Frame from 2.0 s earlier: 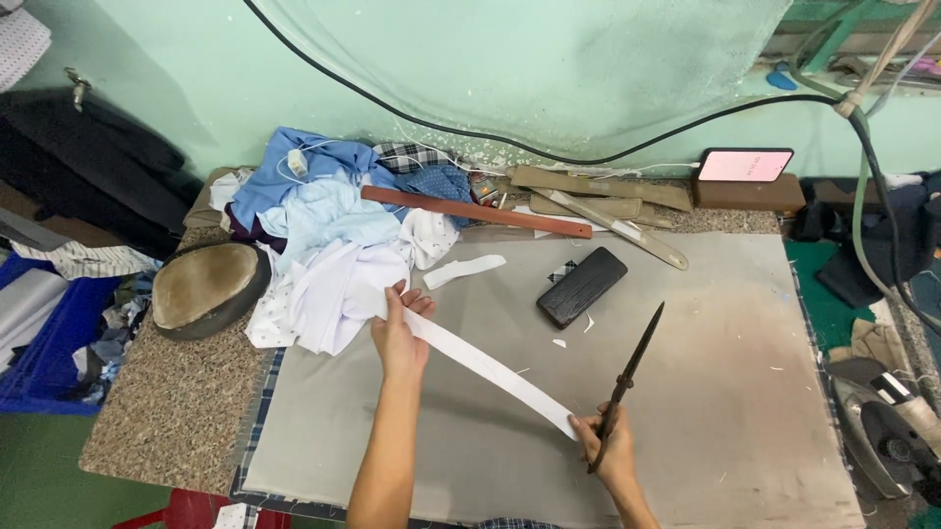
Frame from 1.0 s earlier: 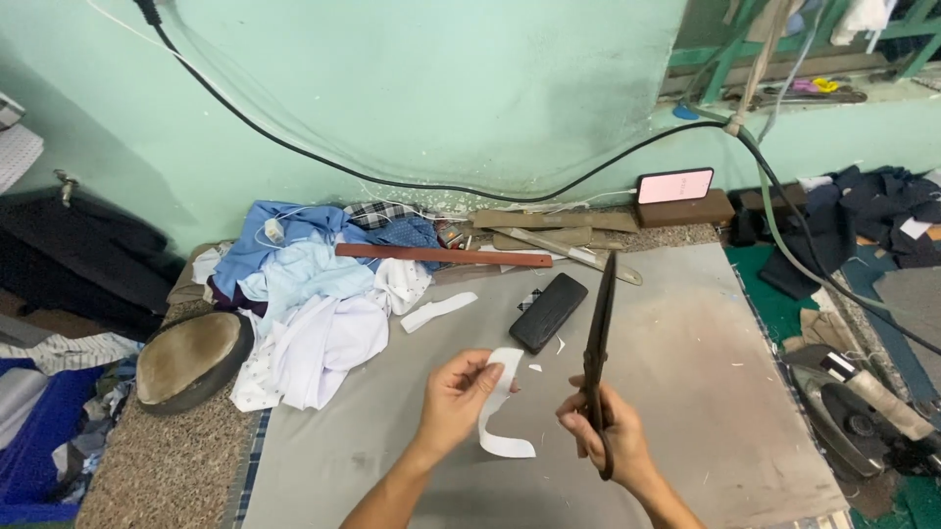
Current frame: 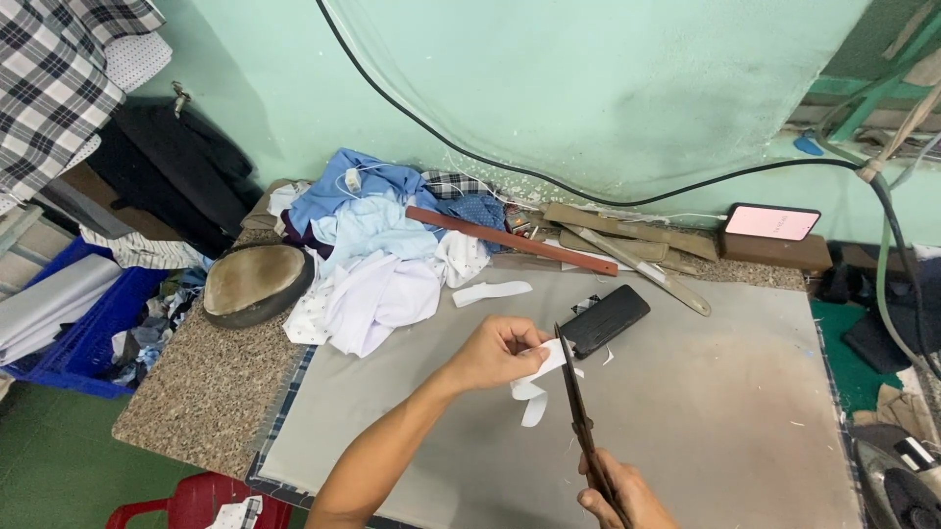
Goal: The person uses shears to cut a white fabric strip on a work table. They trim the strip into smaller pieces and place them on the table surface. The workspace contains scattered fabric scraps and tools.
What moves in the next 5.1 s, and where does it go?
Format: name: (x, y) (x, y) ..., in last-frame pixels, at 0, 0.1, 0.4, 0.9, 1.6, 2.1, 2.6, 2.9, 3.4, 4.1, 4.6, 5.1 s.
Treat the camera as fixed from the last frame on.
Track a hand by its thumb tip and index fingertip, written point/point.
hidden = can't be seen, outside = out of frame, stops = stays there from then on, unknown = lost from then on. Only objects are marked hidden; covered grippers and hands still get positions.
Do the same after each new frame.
large dark tailor's shears: (581, 420) (590, 424) (658, 370) (579, 390) (560, 393) (563, 393) (563, 394) (564, 394) (561, 392) (563, 394) (565, 393) (567, 382)
long white fabric strip: (526, 384) (532, 381) (569, 392) (559, 385) (546, 354) (545, 355) (546, 355) (545, 356) (542, 354) (545, 355) (544, 356) (548, 364)
left hand: (546, 355)/(537, 364) (551, 358)/(545, 363) (575, 386)/(578, 381) (559, 342)/(564, 343) (539, 306)/(538, 324) (542, 307)/(542, 324) (542, 309)/(542, 326) (539, 307)/(539, 326) (536, 306)/(537, 325) (538, 308)/(539, 327) (537, 310)/(536, 327) (548, 320)/(550, 336)
right hand: (579, 488)/(583, 481) (577, 484)/(585, 473) (612, 413)/(627, 381) (569, 464)/(548, 388) (542, 459)/(538, 430) (541, 454)/(546, 434) (543, 452)/(550, 434) (546, 449)/(550, 436) (544, 454)/(544, 428) (546, 449)/(552, 434) (547, 449)/(554, 436) (544, 458)/(542, 407)

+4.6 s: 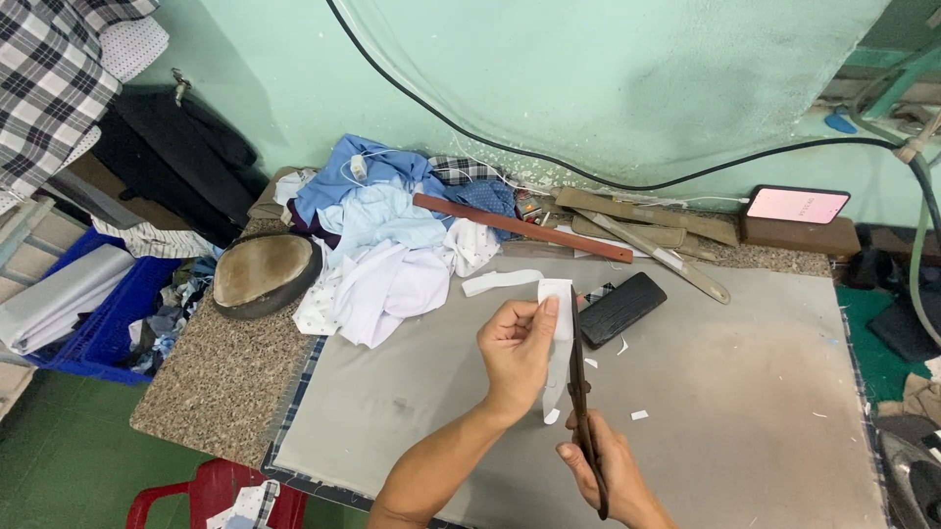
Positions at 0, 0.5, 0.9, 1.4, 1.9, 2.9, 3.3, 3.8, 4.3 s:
left hand: (552, 306)/(550, 324) (562, 317)/(565, 333) (564, 322)/(563, 338) (567, 324)/(565, 340) (565, 324)/(563, 339) (568, 326)/(563, 341) (572, 333)/(570, 345) (573, 334)/(566, 349) (572, 333)/(563, 349)
right hand: (561, 446)/(567, 431) (559, 458)/(556, 404) (556, 453)/(560, 416) (553, 448)/(562, 424) (555, 445)/(566, 427) (554, 456)/(561, 397) (552, 448)/(564, 411) (555, 443)/(566, 418) (560, 440)/(570, 424)

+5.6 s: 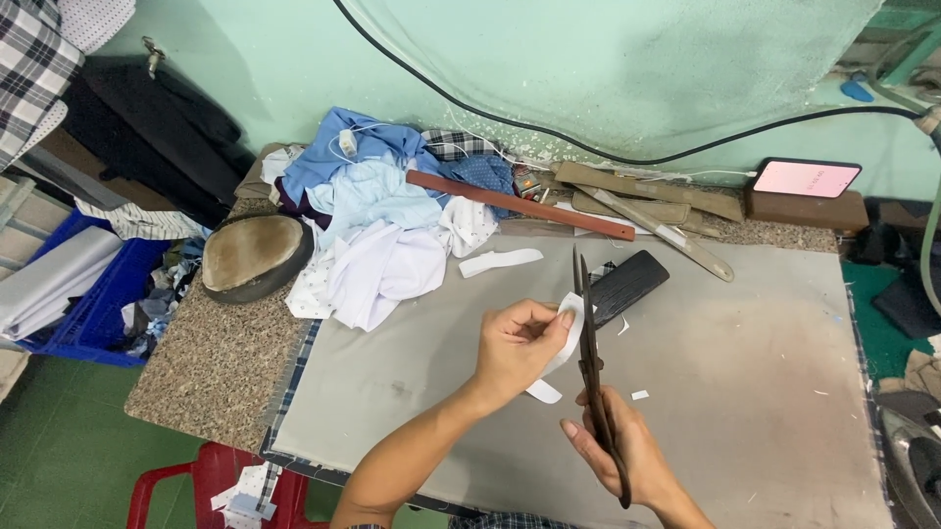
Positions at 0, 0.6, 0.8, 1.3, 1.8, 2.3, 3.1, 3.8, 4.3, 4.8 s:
large dark tailor's shears: (590, 364) (592, 366) (592, 366) (593, 368) (594, 370) (596, 372) (594, 375) (594, 376) (595, 378) (696, 366)
long white fabric strip: (563, 351) (561, 353) (560, 354) (555, 355) (552, 356) (547, 355) (543, 354) (540, 351) (540, 352) (560, 368)
left hand: (570, 318)/(563, 333) (570, 319)/(564, 333) (571, 319)/(560, 335) (569, 319)/(560, 333) (568, 320)/(558, 334) (568, 320)/(554, 336) (566, 321)/(551, 335) (563, 324)/(550, 332) (564, 325)/(549, 334) (584, 350)/(589, 348)
right hand: (567, 426)/(578, 412) (572, 426)/(583, 414) (572, 426)/(584, 416) (575, 429)/(588, 417) (577, 429)/(590, 420) (579, 430)/(590, 421) (579, 431)/(590, 424) (581, 434)/(592, 427) (581, 436)/(594, 429) (641, 419)/(660, 395)

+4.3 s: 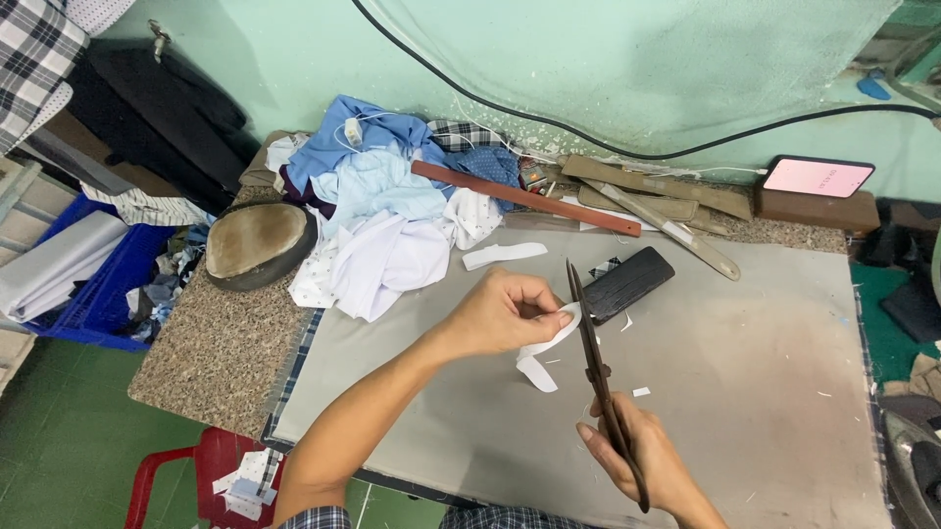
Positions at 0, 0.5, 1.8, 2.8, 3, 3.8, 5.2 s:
large dark tailor's shears: (597, 373) (700, 364) hidden (469, 268) (565, 366) (610, 357) (612, 356)
long white fabric strip: (543, 345) (561, 362) hidden (495, 376) (529, 402) stops
left hand: (568, 319)/(553, 327) (587, 344)/(592, 343) (633, 397)/(604, 365) (660, 497)/(674, 500) outside unknown
right hand: (582, 430)/(595, 424) (642, 415)/(662, 391) unknown

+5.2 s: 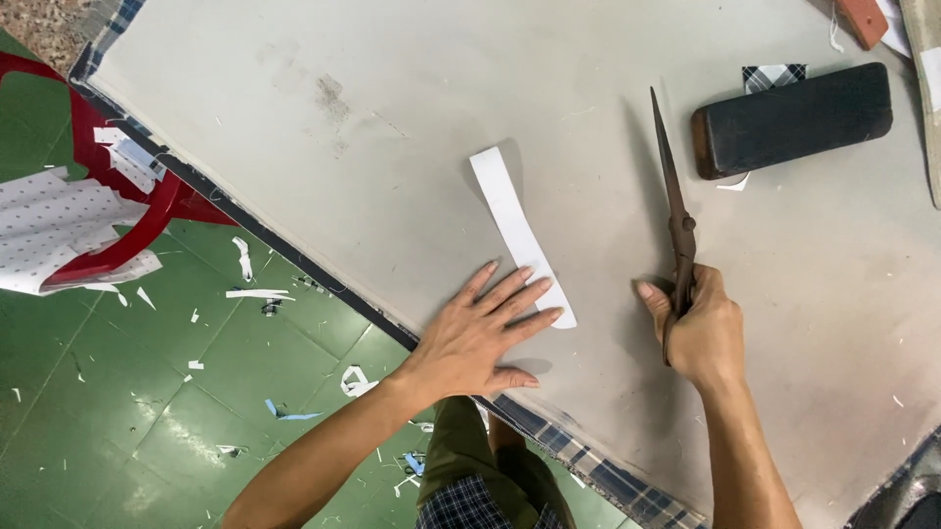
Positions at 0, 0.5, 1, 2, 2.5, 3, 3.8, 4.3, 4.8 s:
large dark tailor's shears: (682, 226) (648, 352) (621, 447) (619, 431) (620, 438) (618, 437) (627, 440) (631, 434) (633, 435)

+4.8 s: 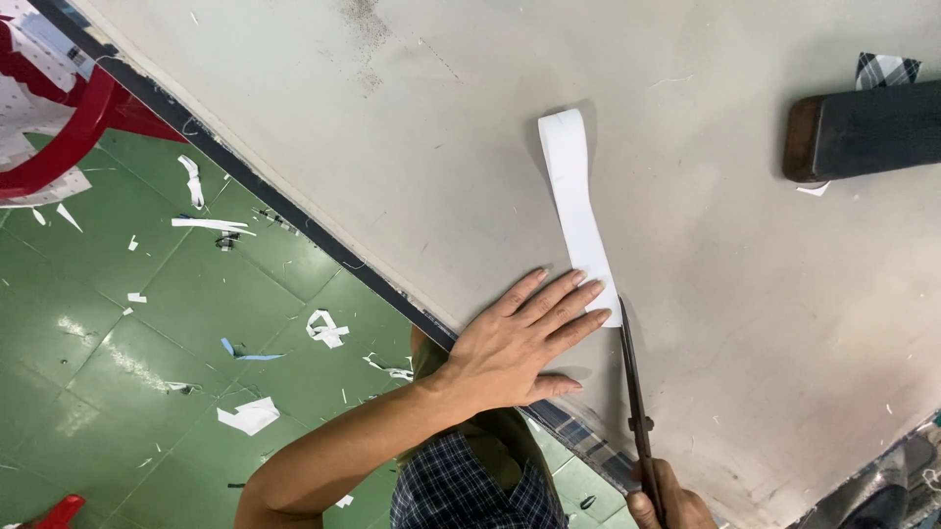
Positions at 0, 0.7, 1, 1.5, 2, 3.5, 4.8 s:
large dark tailor's shears: (641, 425) (646, 423) (647, 415) (644, 414) (647, 413) (647, 398) (645, 377)
left hand: (583, 390)/(610, 307) (584, 392)/(605, 302) (582, 392)/(605, 301) (584, 394)/(604, 300) (585, 392)/(604, 301) (580, 377)/(597, 285) (580, 377)/(593, 280)
right hand: (632, 490)/(635, 474) (645, 492)/(639, 473) (642, 485)/(642, 472) (637, 485)/(636, 466) (636, 479)/(643, 473) (642, 467)/(643, 458) (645, 444)/(637, 448)

